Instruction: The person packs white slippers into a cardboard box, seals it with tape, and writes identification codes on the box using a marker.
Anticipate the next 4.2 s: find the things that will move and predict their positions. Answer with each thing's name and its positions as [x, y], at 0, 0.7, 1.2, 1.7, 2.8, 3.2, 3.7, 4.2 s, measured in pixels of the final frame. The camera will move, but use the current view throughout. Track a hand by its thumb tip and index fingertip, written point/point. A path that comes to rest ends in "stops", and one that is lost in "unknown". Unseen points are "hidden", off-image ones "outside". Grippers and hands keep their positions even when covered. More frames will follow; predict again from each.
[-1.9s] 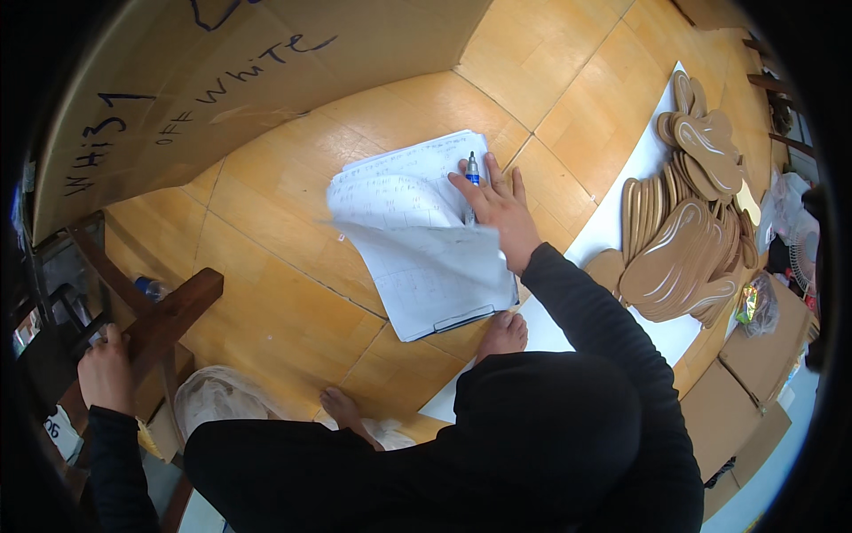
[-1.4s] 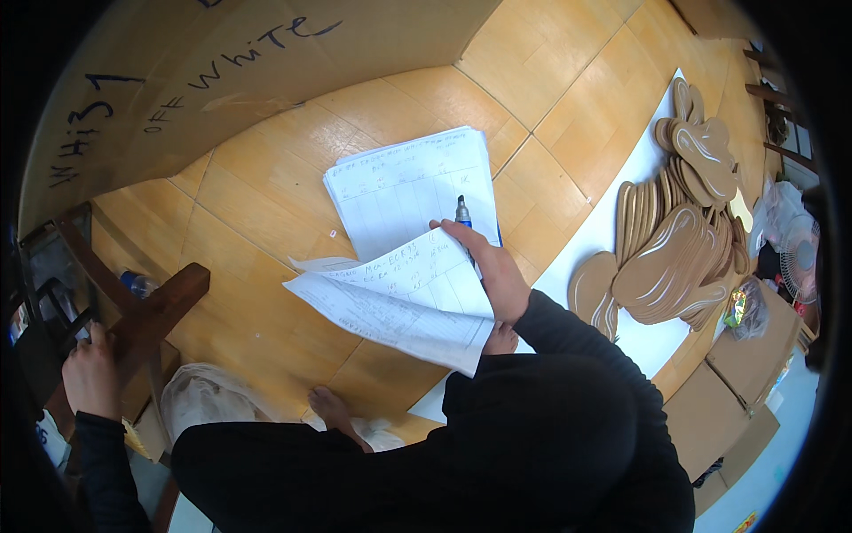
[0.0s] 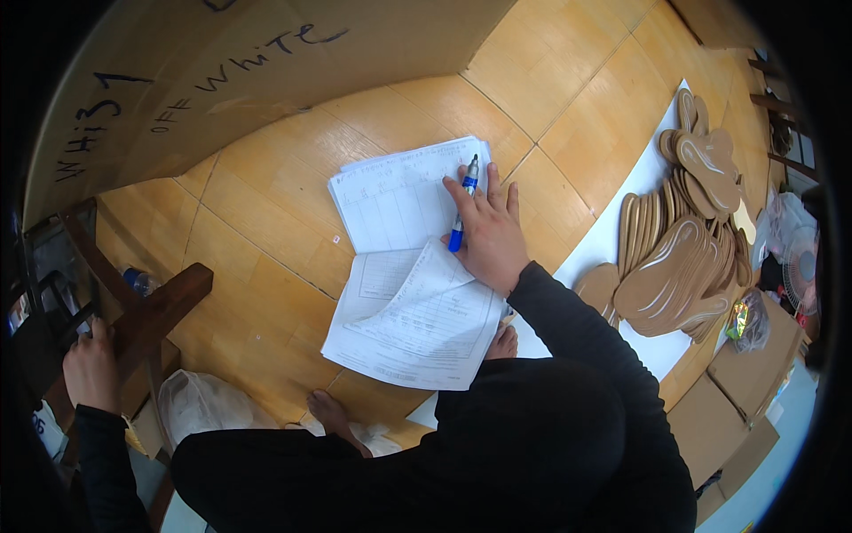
stack of white papers on a clipboard: [415, 247] [419, 253] [413, 252] [415, 256] [405, 295] stops
blue marker: [465, 204] [484, 205] [460, 264] [467, 309] [817, 330] [496, 313] [530, 318] [570, 269]
left hand: [106, 332]/[100, 341] [102, 335]/[91, 320] [103, 335]/[93, 328] [108, 330]/[101, 340] [119, 306]/[118, 304] [128, 297]/[124, 293] [130, 288]/[123, 283] [309, 369]/[288, 340]
right hand: [459, 226]/[451, 183] [453, 234]/[462, 190] [456, 271]/[434, 250] [450, 322]/[441, 306] [807, 301]/[817, 226] [446, 330]/[476, 311] [489, 343]/[498, 301] [520, 293]/[527, 281]

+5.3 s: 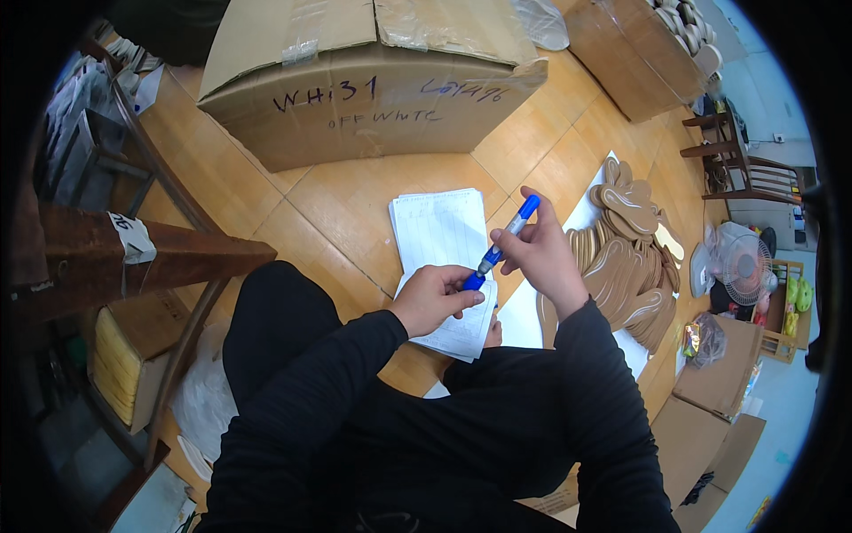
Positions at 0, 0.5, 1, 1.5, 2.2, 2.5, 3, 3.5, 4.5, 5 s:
blue marker: [510, 232] [485, 246] [471, 307] [464, 337] [446, 304] [438, 254] [372, 292] [351, 254] [307, 223] [307, 222]
blue marker cap: [473, 282] [453, 272] [450, 318] [442, 316] [432, 313] [421, 283] hidden hidden hidden hidden
left hand: [479, 298]/[478, 285] [470, 283]/[460, 274] [477, 326]/[466, 299] [476, 332]/[483, 310] [434, 292]/[451, 304] [436, 281]/[439, 287] [388, 305]/[380, 307] [363, 264]/[353, 266] [329, 228]/[329, 250] [330, 228]/[330, 249]
right hand: [496, 233]/[524, 196] [501, 228]/[506, 226] [476, 288]/[487, 303] [462, 283]/[486, 309] [446, 263]/[469, 285] [488, 243]/[504, 242] [474, 298]/[476, 300] [481, 229]/[492, 237] [457, 251]/[463, 233] [466, 296]/[467, 271]

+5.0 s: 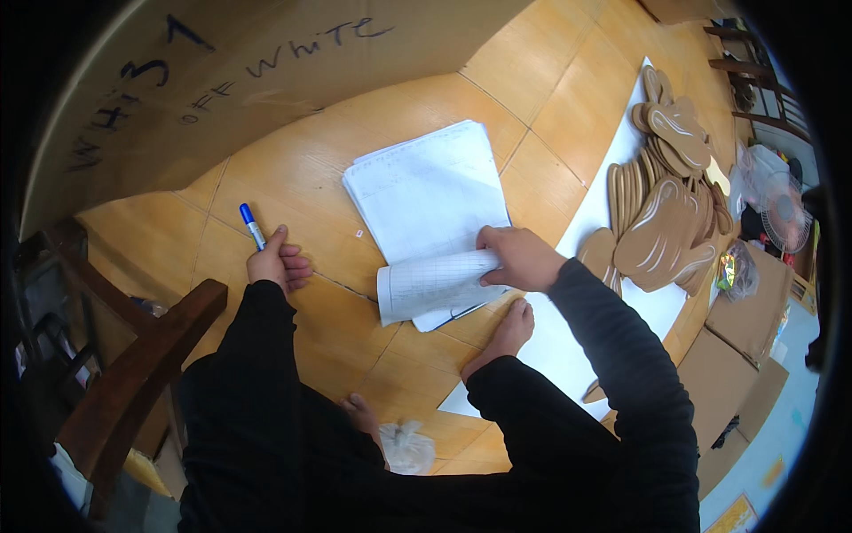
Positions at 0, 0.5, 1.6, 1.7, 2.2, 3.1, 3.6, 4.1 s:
stack of white papers on a clipboard: [430, 224] [425, 233] [422, 246] [423, 246] [424, 248] [414, 247] [408, 247] [418, 238]
right hand: [485, 286]/[481, 244] [481, 196]/[486, 202] [512, 203]/[491, 225] [483, 221]/[474, 220] [449, 215]/[452, 173] [531, 137]/[494, 158] [505, 145]/[489, 153] [474, 189]/[470, 177]

